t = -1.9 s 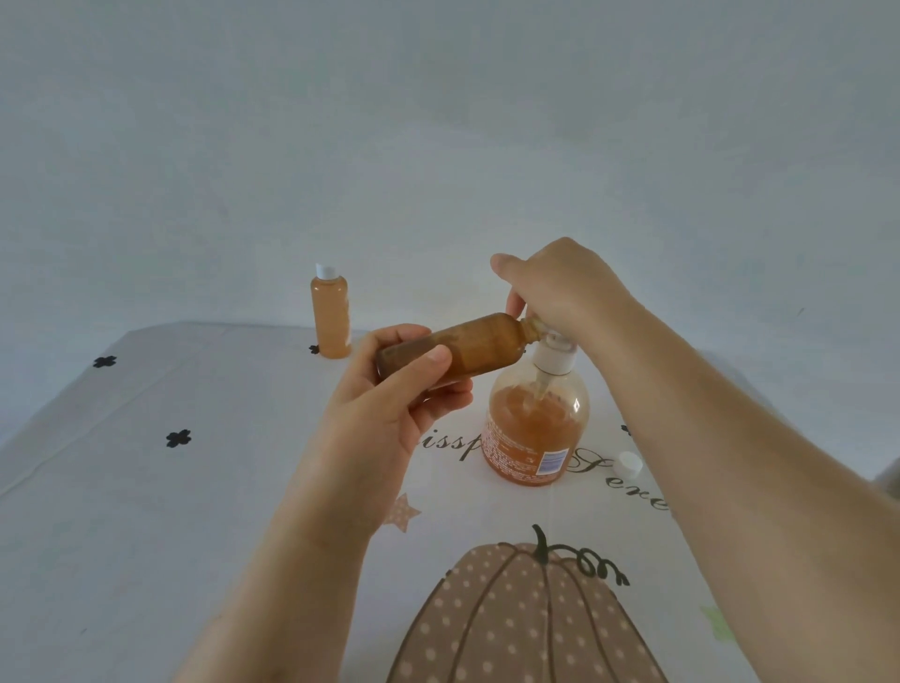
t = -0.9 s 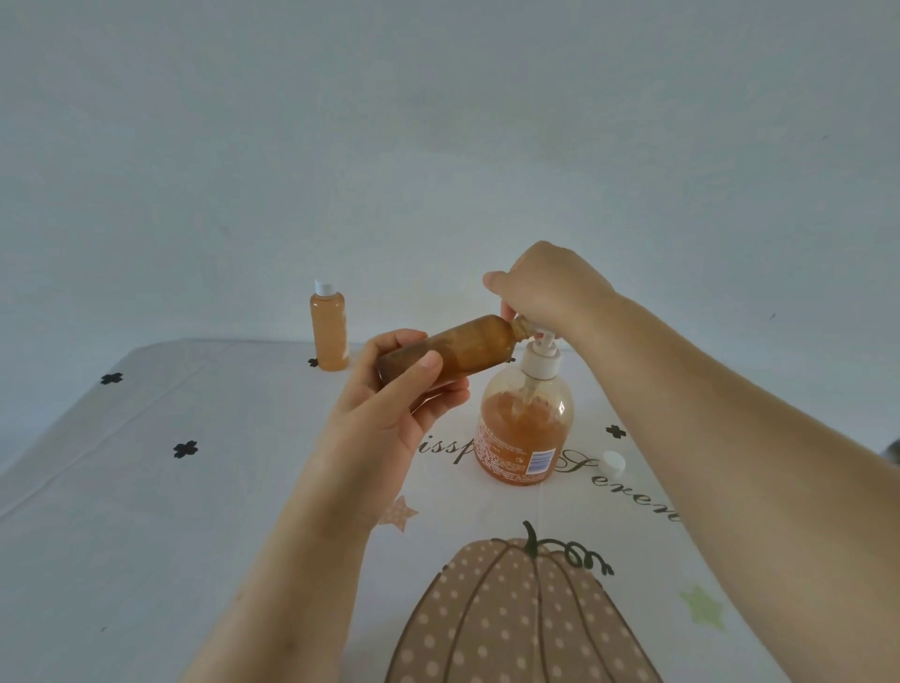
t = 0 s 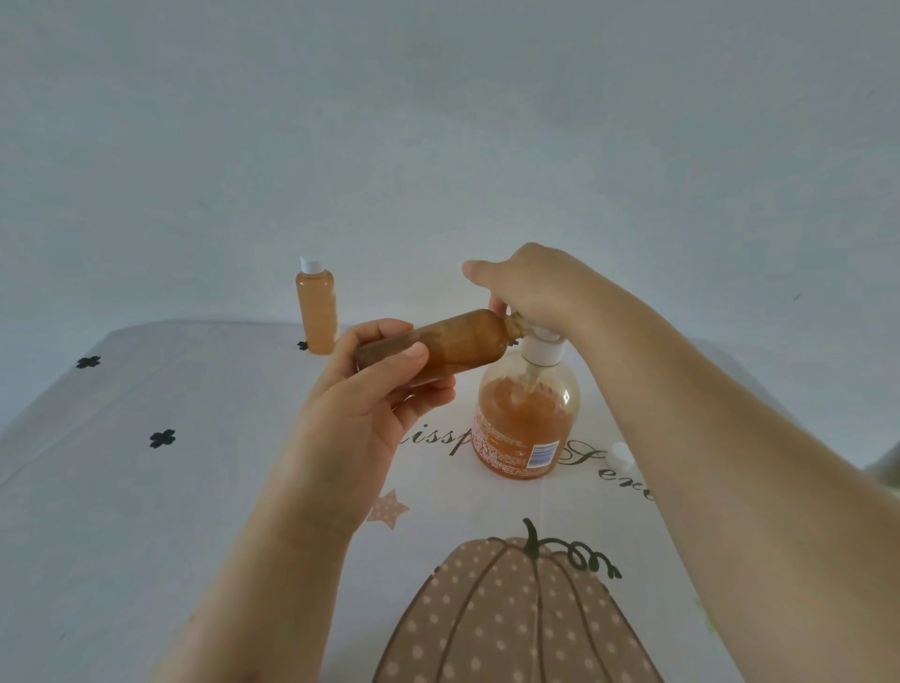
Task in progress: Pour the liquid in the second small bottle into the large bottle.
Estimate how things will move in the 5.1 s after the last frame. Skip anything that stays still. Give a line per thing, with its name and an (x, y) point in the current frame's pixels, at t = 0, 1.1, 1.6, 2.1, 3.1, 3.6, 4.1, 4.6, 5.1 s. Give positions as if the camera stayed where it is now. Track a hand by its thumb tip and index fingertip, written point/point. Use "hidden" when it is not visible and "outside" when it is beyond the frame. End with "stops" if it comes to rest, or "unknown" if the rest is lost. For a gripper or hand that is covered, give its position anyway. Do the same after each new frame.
right hand: (471, 259)/(491, 303) (485, 251)/(501, 300) (480, 248)/(494, 310) (484, 241)/(499, 305) (489, 232)/(502, 298) (495, 234)/(502, 299) (512, 230)/(504, 267) (498, 235)/(506, 289) (494, 257)/(502, 296)

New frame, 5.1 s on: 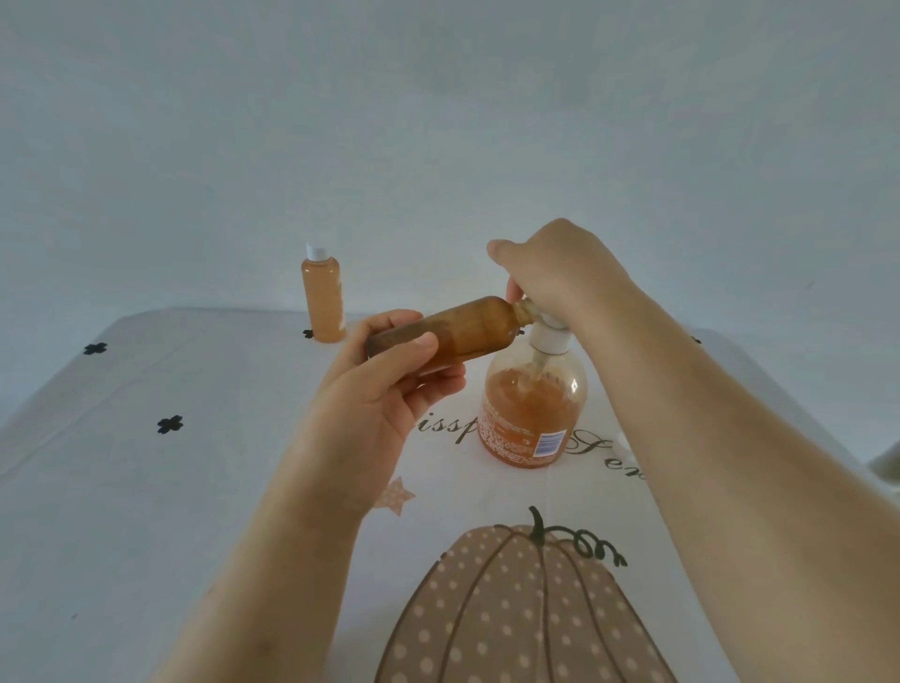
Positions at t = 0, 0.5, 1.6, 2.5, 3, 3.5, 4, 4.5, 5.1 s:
right hand: (502, 244)/(510, 284) (507, 234)/(513, 275) (498, 243)/(508, 283) (515, 240)/(517, 276) (507, 257)/(513, 283) (510, 262)/(512, 287) (533, 212)/(548, 254) (510, 256)/(512, 287) (509, 258)/(515, 285)

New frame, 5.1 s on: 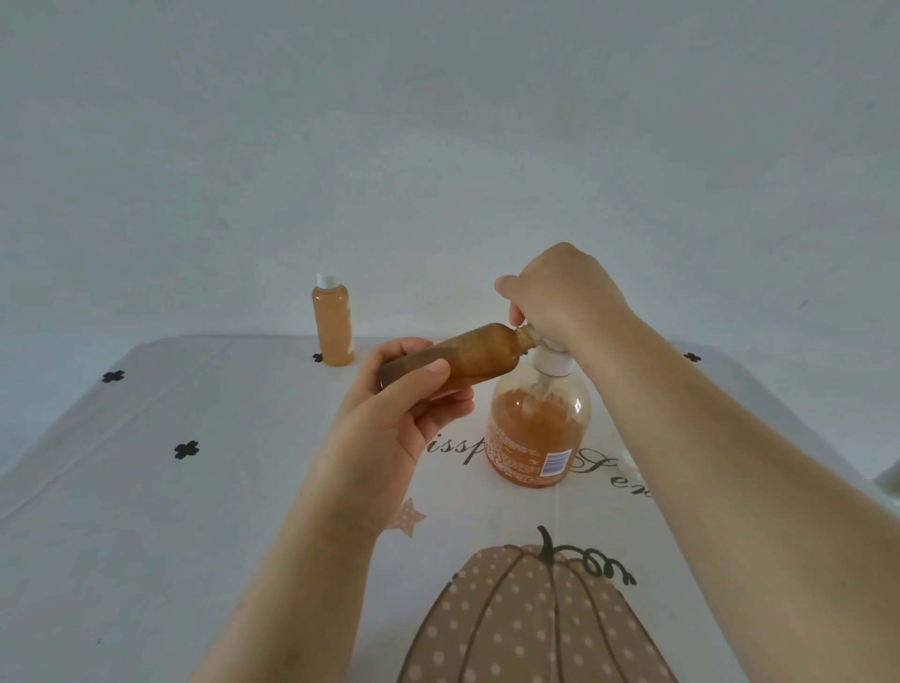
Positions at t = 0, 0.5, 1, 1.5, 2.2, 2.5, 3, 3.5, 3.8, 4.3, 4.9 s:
right hand: (510, 283)/(517, 308) (516, 279)/(518, 301) (510, 276)/(514, 306) (503, 284)/(511, 312) (510, 271)/(516, 303) (513, 251)/(520, 305) (504, 270)/(515, 311) (507, 274)/(512, 312) (518, 280)/(517, 305) (523, 289)/(512, 311) (515, 298)/(510, 315)

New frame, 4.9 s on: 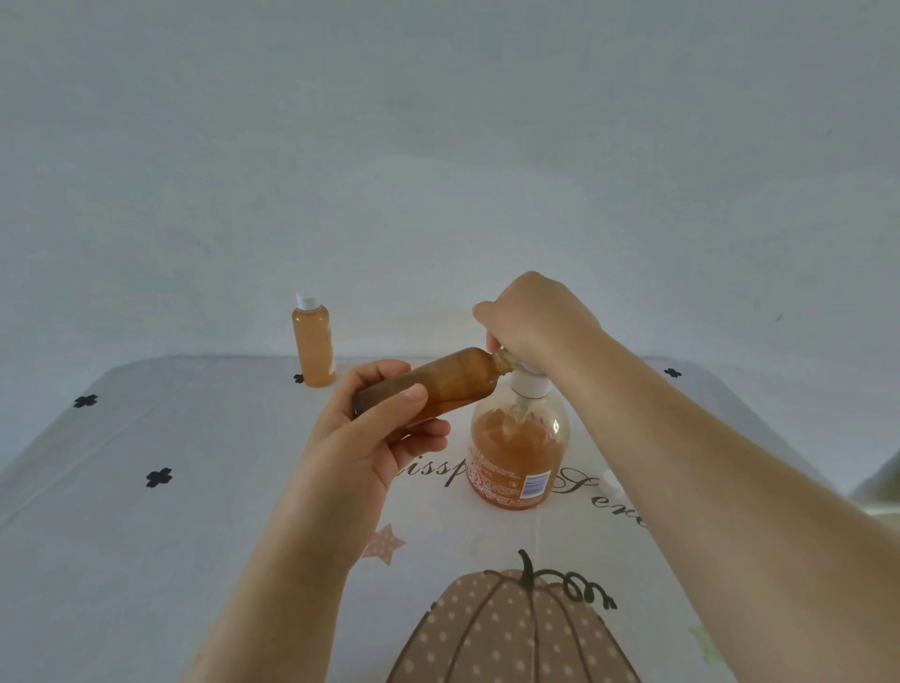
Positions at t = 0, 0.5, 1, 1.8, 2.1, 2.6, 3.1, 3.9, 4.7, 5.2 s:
right hand: (495, 319)/(490, 336) (500, 309)/(497, 326) (493, 290)/(496, 325) (487, 309)/(491, 335) (494, 294)/(494, 321) (489, 303)/(491, 329) (487, 315)/(490, 335) (485, 309)/(487, 337) (488, 302)/(493, 330) (490, 285)/(495, 326)

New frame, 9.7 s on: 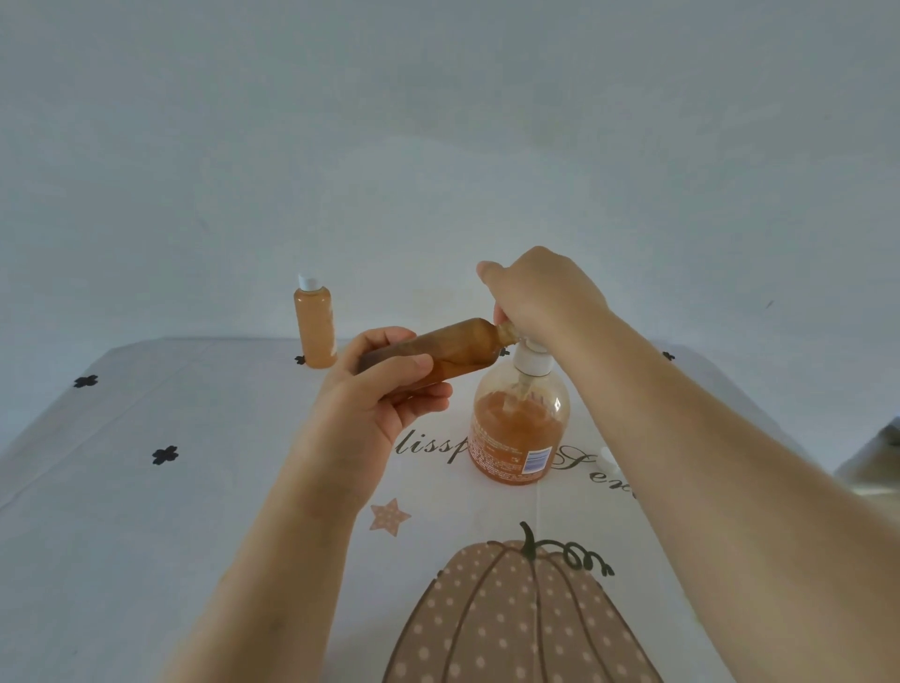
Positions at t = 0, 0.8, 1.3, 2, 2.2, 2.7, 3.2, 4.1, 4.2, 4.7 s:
right hand: (494, 266)/(500, 309) (492, 261)/(498, 297) (488, 278)/(495, 310) (498, 265)/(504, 303) (498, 263)/(504, 305) (490, 279)/(499, 311) (474, 268)/(498, 311) (483, 250)/(499, 313) stops

